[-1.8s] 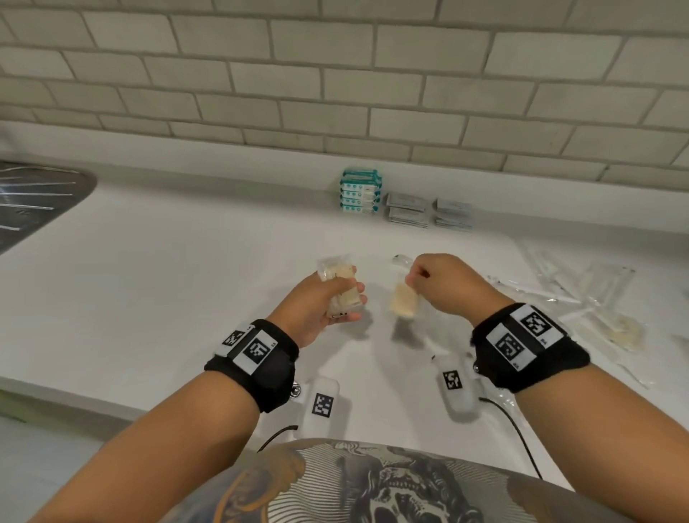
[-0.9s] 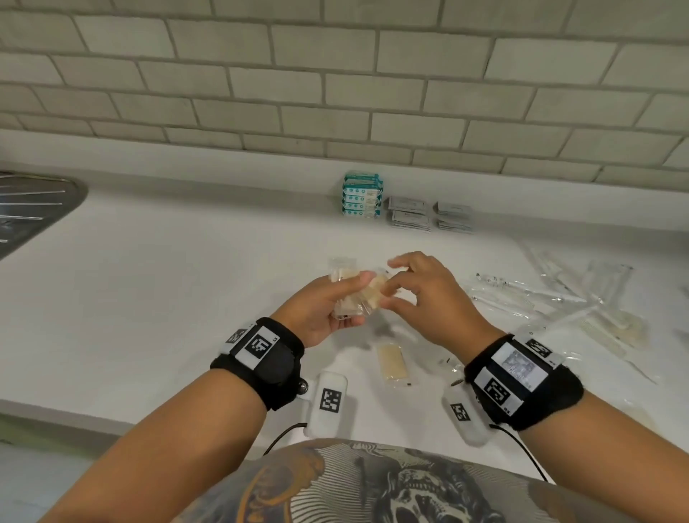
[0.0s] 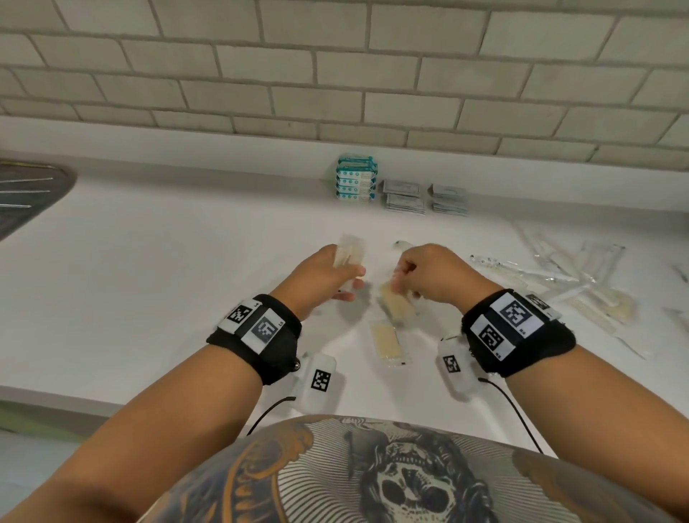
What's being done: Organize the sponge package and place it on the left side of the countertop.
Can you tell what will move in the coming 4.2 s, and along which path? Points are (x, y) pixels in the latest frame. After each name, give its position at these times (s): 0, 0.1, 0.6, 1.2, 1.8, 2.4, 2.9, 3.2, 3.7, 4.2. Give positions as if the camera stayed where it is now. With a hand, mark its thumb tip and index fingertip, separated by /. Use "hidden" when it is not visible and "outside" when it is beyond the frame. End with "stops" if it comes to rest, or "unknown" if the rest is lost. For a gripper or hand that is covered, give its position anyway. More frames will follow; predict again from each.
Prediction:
beige sponge in clear packet: (397, 305) (391, 326) (389, 341) (389, 341) (389, 341) hidden hidden hidden hidden hidden
beige sponge in clear packet: (349, 259) (345, 268) (357, 265) (378, 275) (385, 294) (388, 338) (388, 338) (388, 338) (388, 338) hidden
beige sponge in clear packet: hidden hidden hidden (345, 251) (355, 267) (351, 269) (363, 276) (375, 276) (402, 314) (389, 332)
left hand: (360, 266)/(360, 256) (349, 269)/(355, 257) (369, 270)/(372, 265) (369, 271)/(367, 254) (364, 280)/(357, 282) (366, 284)/(372, 272) (354, 270)/(350, 257) (362, 270)/(361, 259) (355, 287)/(356, 288) (383, 341)/(371, 338)
right hand: (393, 284)/(399, 284) (392, 311)/(397, 307) (361, 264)/(374, 263) (382, 261)/(383, 252) (384, 269)/(378, 261) (370, 266)/(372, 262) (388, 278)/(369, 266) (387, 270)/(388, 276) (394, 284)/(395, 289) (387, 343)/(399, 343)

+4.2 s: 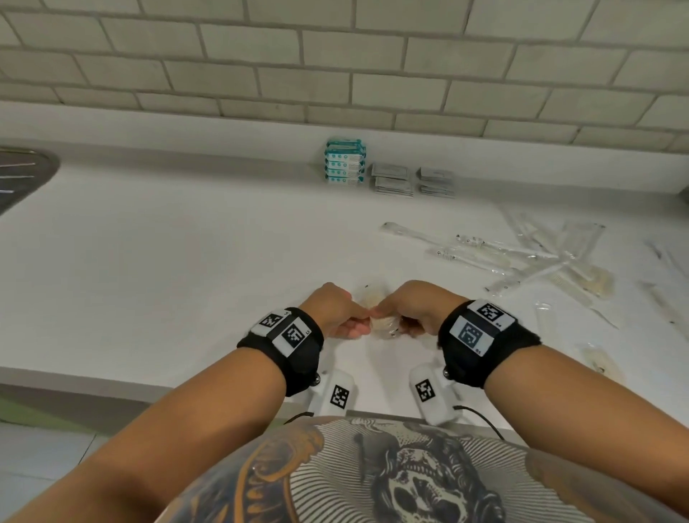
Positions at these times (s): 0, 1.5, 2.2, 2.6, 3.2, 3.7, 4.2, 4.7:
beige sponge in clear packet: (377, 307) (401, 236) (391, 208) (384, 212) stops
beige sponge in clear packet: (601, 362) (601, 362) (601, 362) (601, 362) (601, 362) (601, 362) (621, 363) (677, 307)
beige sponge in clear packet: (595, 280) (595, 280) (595, 280) (595, 280) (595, 280) (595, 280) (590, 301) hidden
left hand: (371, 316)/(359, 313) (391, 240)/(388, 201) (386, 207)/(384, 208) (379, 211)/(376, 211) (469, 256)/(466, 239) (525, 272)/(527, 278) (614, 367)/(618, 344) (662, 313)/(646, 304)
right hand: (375, 318)/(386, 317) (408, 246)/(408, 241) (392, 208)/(398, 213) (388, 211)/(398, 216) (555, 273)/(532, 258) (632, 278)/(603, 271) (605, 301)/(602, 287) outside

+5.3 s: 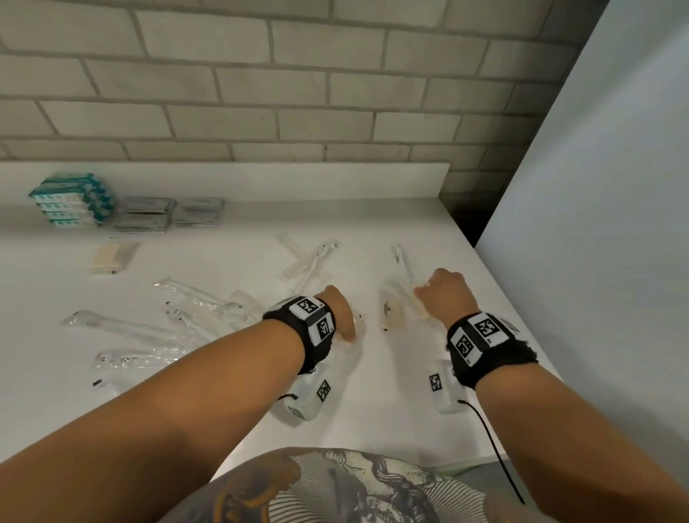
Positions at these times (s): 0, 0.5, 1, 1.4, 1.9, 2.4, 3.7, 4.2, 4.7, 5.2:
beige sponge in clear packet: (394, 314) (379, 311) (240, 299) (244, 307) (75, 306) (27, 315) (41, 345) (41, 345) (41, 345) hidden
beige sponge in clear packet: (294, 301) (243, 281) (116, 308) (125, 293) (5, 307) outside outside outside (47, 301) (77, 342)
beige sponge in clear packet: hidden hidden hidden hidden hidden hidden outside outside outside (8, 301)
left hand: (353, 335)/(331, 300) (259, 288)/(242, 281) (134, 306)/(125, 303) (152, 289)/(162, 288) (64, 309)/(74, 292) (29, 318)/(45, 290) (4, 290)/(26, 291) outside/(11, 281) outside/(10, 285) outside/(4, 292)
right hand: (418, 292)/(428, 296) (371, 325)/(405, 288) (247, 311)/(254, 290) (243, 318)/(258, 297) (72, 293)/(95, 297) (31, 297)/(40, 292) (43, 286)/(37, 297) (25, 295)/(34, 293) (72, 272)/(80, 278) (46, 289)/(59, 292)

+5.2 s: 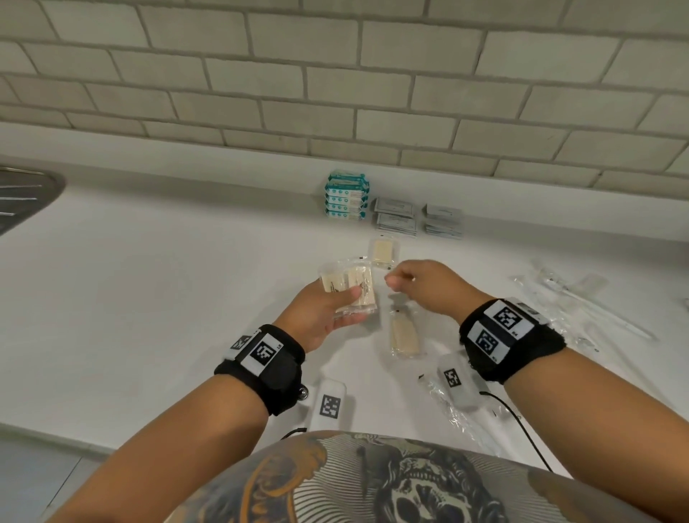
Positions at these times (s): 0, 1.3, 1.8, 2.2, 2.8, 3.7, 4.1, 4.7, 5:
beige sponge in clear packet: (362, 285) (405, 334) (405, 334) (405, 334) hidden hidden hidden hidden hidden
beige sponge in clear packet: (334, 280) (342, 285) (360, 289) (378, 286) (406, 333) (396, 321) (401, 323) (403, 320) (431, 296)
left hand: (361, 290)/(364, 277) (354, 292)/(359, 274) (358, 278)/(364, 279) (378, 290)/(370, 275) (386, 321)/(385, 327) (382, 325)/(372, 276) (397, 336)/(395, 283) (399, 321)/(403, 287) (425, 284)/(408, 258)
right hand: (388, 280)/(386, 283) (391, 290)/(395, 286) (377, 296)/(367, 294) (382, 279)/(384, 278) (403, 311)/(417, 304) (409, 322)/(403, 298) (417, 334)/(414, 319) (415, 326)/(414, 318) (439, 294)/(443, 296)

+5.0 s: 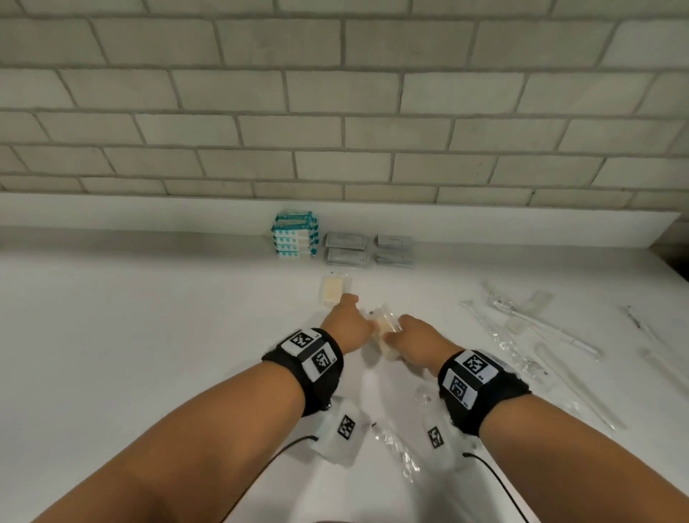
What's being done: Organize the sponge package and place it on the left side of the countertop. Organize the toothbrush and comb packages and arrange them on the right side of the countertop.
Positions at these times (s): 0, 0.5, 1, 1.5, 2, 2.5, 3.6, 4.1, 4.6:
beige sponge in clear packet: (385, 331) (385, 300) (382, 288) (389, 284) (382, 287) stops
toothbrush in clear wrapper: hidden hidden hidden hidden hidden hidden hidden (559, 291) (460, 278)
left hand: (372, 324)/(356, 296) (384, 290)/(374, 287) (382, 295)/(388, 288) (390, 282)/(387, 258) (400, 379)/(428, 363) (366, 394)/(381, 378) (475, 354)/(454, 356) (570, 335)/(551, 333) (479, 295)/(470, 306)
right hand: (387, 333)/(391, 335) (394, 301)/(397, 306) (391, 289)/(394, 287) (409, 266)/(408, 271) (455, 381)/(445, 373) (435, 413)/(420, 396) (560, 350)/(545, 328) (575, 322)/(569, 298) (553, 306)/(540, 296)

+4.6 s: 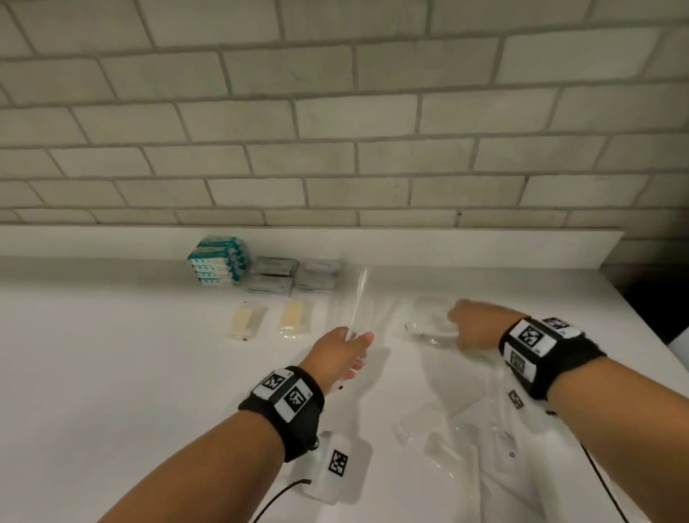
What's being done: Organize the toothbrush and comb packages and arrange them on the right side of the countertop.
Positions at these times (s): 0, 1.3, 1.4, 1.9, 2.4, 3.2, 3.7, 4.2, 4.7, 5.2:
toothbrush in clear wrapper: (356, 311) (340, 319) (348, 332) (354, 328) (350, 305) (347, 270) stops
toothbrush in clear wrapper: (431, 332) (397, 349) (391, 339) (385, 331) (368, 313) (359, 272) stops
toothbrush in clear wrapper: hidden (412, 302) (412, 302) (412, 302) (412, 302) (397, 276) (375, 285) stops
toothbrush in clear wrapper: hidden (439, 304) (439, 304) (439, 304) (439, 304) (439, 304) (439, 304) (428, 285) (404, 306) (393, 290)
left hand: (370, 331)/(364, 342) (358, 350)/(378, 339) (369, 377)/(370, 359) (369, 387)/(366, 343) (372, 370)/(367, 331) (376, 330)/(376, 303) (374, 327)/(372, 294) (384, 337)/(388, 306) (384, 338)/(389, 303) (388, 334)/(378, 293)
right hand: (458, 340)/(453, 328) (410, 346)/(412, 330) (398, 362)/(397, 336) (408, 348)/(399, 336) (388, 347)/(381, 336) (420, 296)/(418, 292) (384, 310)/(384, 299) (448, 294)/(447, 289) (408, 303)/(403, 292) (413, 321)/(398, 286)

